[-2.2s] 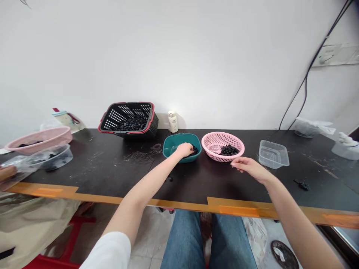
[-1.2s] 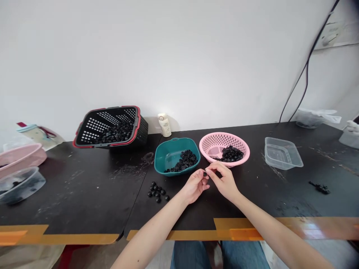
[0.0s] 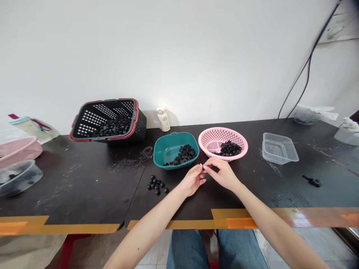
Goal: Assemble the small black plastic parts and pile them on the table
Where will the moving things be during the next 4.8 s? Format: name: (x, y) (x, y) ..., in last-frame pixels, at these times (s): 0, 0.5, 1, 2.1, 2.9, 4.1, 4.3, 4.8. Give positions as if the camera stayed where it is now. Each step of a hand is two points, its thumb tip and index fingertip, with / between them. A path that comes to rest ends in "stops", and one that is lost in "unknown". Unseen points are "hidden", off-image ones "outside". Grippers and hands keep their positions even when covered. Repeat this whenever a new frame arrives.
small black plastic cap: (203, 169) hidden hidden (195, 164) (201, 168) (201, 170) (203, 166) (203, 168)
small round black plastic insert: hidden hidden hidden (208, 159) (205, 165) stops
left hand: (203, 164)/(203, 169) (202, 163)/(206, 162) (206, 168)/(207, 168) (198, 166)/(195, 161) (205, 169)/(204, 166) (208, 171)/(204, 168) (208, 170)/(204, 163) (206, 171)/(204, 165)
right hand: (206, 167)/(204, 169) (225, 138)/(222, 138) unknown

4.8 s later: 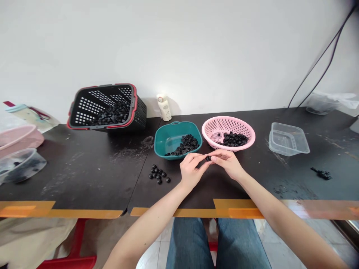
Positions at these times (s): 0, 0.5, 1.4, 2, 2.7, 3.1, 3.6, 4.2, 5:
right hand: (212, 158)/(209, 155) (212, 160)/(207, 155) (212, 161)/(209, 156) (213, 160)/(213, 160) (212, 161)/(210, 158) (212, 161)/(220, 160) (212, 159)/(219, 159) (210, 160)/(207, 162) (210, 157)/(206, 159)

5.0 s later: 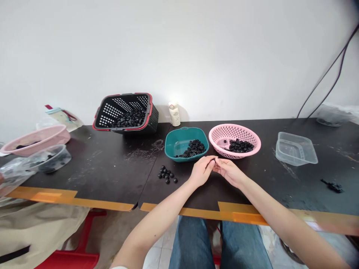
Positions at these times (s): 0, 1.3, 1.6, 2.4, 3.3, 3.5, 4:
small black plastic cap: (214, 161) (216, 169) (210, 167) (215, 174) (214, 173) (213, 170) hidden
small round black plastic insert: (215, 161) (217, 169) (211, 167) (216, 174) (215, 173) (214, 170) hidden
left hand: (213, 163)/(219, 157) (219, 175)/(220, 160) (215, 173)/(217, 160) (220, 178)/(217, 181) (218, 176)/(216, 178) (217, 173)/(215, 177) (197, 182)/(197, 194)
right hand: (216, 159)/(212, 162) (218, 169)/(211, 173) (215, 170)/(206, 168) (214, 181)/(203, 169) (216, 183)/(208, 164) (219, 174)/(211, 162) (200, 187)/(196, 183)

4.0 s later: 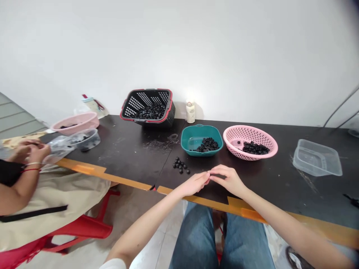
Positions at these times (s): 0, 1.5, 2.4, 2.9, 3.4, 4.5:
bunch of assembled round black plastic parts: (181, 165) (171, 170) (162, 225) (157, 222) hidden hidden
left hand: (210, 173)/(208, 184) (162, 194)/(172, 193) (165, 215)/(170, 208) (147, 186)/(161, 181) (140, 124)/(145, 126) (167, 171)/(167, 178)
right hand: (213, 178)/(208, 173) (166, 177)/(162, 169) (153, 230)/(150, 233) (139, 229)/(128, 232) (157, 91)/(153, 98) (225, 164)/(222, 160)

